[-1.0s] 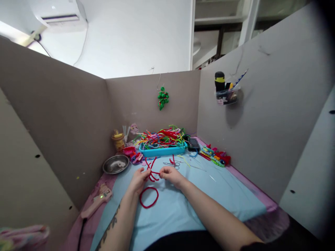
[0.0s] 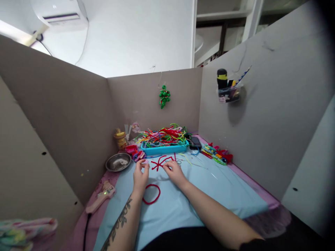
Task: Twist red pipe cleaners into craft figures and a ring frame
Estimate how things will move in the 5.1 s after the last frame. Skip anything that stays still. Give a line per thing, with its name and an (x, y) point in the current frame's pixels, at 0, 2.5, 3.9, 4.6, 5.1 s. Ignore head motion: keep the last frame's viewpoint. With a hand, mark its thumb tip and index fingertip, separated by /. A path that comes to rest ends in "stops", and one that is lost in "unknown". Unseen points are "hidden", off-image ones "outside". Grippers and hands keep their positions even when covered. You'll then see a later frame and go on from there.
red star-shaped pipe cleaner figure: (158, 165) (152, 168) (158, 173) (157, 172) (154, 169)
right hand: (164, 166)/(163, 169) (161, 176)/(157, 176) (164, 167)/(163, 169) (161, 171)/(163, 174) (165, 167)/(164, 170)

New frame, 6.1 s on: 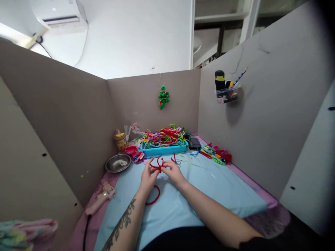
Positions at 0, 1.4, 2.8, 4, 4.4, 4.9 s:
red star-shaped pipe cleaner figure: (160, 166) (159, 165) (165, 172) (163, 171) (166, 175) (157, 167)
left hand: (159, 170)/(154, 159) (157, 167)/(153, 162) (161, 176)/(165, 164) (162, 171)/(152, 159) (165, 177)/(157, 159) (158, 168)/(148, 160)
right hand: (161, 168)/(161, 167) (161, 171)/(159, 172) (165, 164)/(163, 166) (167, 160)/(165, 161) (166, 167)/(168, 168) (166, 161)/(166, 162)

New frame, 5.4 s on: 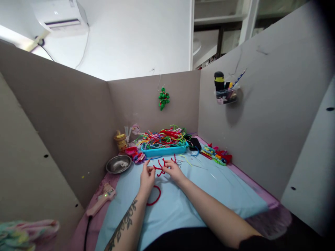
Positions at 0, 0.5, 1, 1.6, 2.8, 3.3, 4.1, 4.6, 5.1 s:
red star-shaped pipe cleaner figure: (161, 169) (161, 173) (171, 160) (167, 161) (159, 168) (158, 169) (156, 172) (155, 169) (156, 169)
red pipe cleaner ring: (153, 195) (153, 195) (153, 195) (154, 176) (156, 169) (155, 169) stops
left hand: (156, 169)/(150, 160) (153, 167)/(151, 165) (156, 177)/(154, 179) (151, 171)/(150, 171) (153, 167)/(151, 167) (153, 168)/(151, 167) (149, 168)/(147, 164) (148, 169)/(147, 166) (149, 169)/(147, 166)
right hand: (162, 167)/(164, 171) (161, 172)/(163, 174) (174, 158)/(174, 159) (170, 160)/(172, 164) (162, 167)/(165, 171) (161, 169)/(164, 173) (160, 171)/(163, 175) (161, 171)/(160, 171) (161, 169)/(161, 172)

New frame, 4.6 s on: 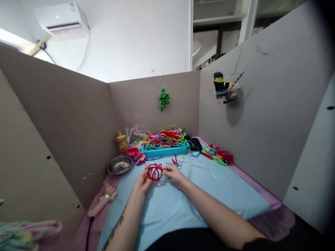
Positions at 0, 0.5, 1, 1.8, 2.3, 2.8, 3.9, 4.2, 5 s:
red star-shaped pipe cleaner figure: (156, 169) (157, 169) (158, 169) (160, 172) (162, 171) (161, 175) (162, 175) (161, 178) (161, 180)
red pipe cleaner ring: (155, 172) (156, 172) (155, 170) (158, 174) (159, 174) (160, 177) (162, 178) (161, 180) (162, 182)
left hand: (149, 170)/(148, 166) (150, 170)/(148, 167) (151, 168)/(148, 166) (159, 173)/(157, 170) (160, 173)/(157, 169) (160, 174)/(156, 170) (157, 175)/(161, 178) (159, 174)/(159, 173) (162, 174)/(157, 173)

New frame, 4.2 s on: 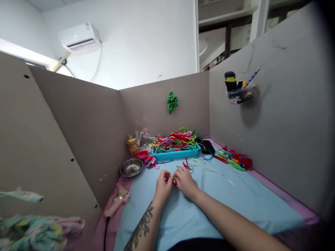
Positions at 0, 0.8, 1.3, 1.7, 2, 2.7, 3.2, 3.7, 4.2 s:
red star-shaped pipe cleaner figure: (173, 181) (173, 184) (174, 184) (174, 183) (175, 182) (175, 181) (175, 182) (176, 185) (170, 172)
red pipe cleaner ring: (173, 183) (174, 186) (175, 187) (175, 185) (175, 184) (174, 183) (174, 184) (172, 184) (168, 176)
left hand: (171, 177)/(171, 176) (174, 177)/(169, 176) (173, 178)/(168, 176) (173, 177)/(169, 176) (172, 178)/(170, 178) (172, 178)/(170, 177) (173, 177)/(169, 177) (172, 175)/(169, 174) (163, 170)/(161, 169)
right hand: (176, 177)/(174, 179) (175, 178)/(172, 180) (174, 178)/(172, 179) (175, 178)/(173, 180) (175, 178)/(175, 181) (175, 176)/(174, 176) (176, 176)/(173, 177) (176, 173)/(175, 176) (180, 170)/(180, 167)

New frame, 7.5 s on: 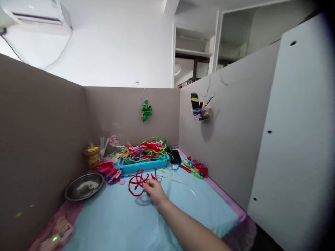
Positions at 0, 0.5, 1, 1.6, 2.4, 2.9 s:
red star-shaped pipe cleaner figure: (140, 181) (139, 183) (139, 179) (140, 188) (136, 190) (137, 191)
red pipe cleaner ring: (137, 185) (136, 188) (137, 186) (138, 195) stops
right hand: (143, 184)/(146, 189) (141, 188)/(145, 192) (144, 185)/(147, 190) (144, 188)/(146, 193) (141, 193)/(139, 191) (140, 195)/(141, 195)

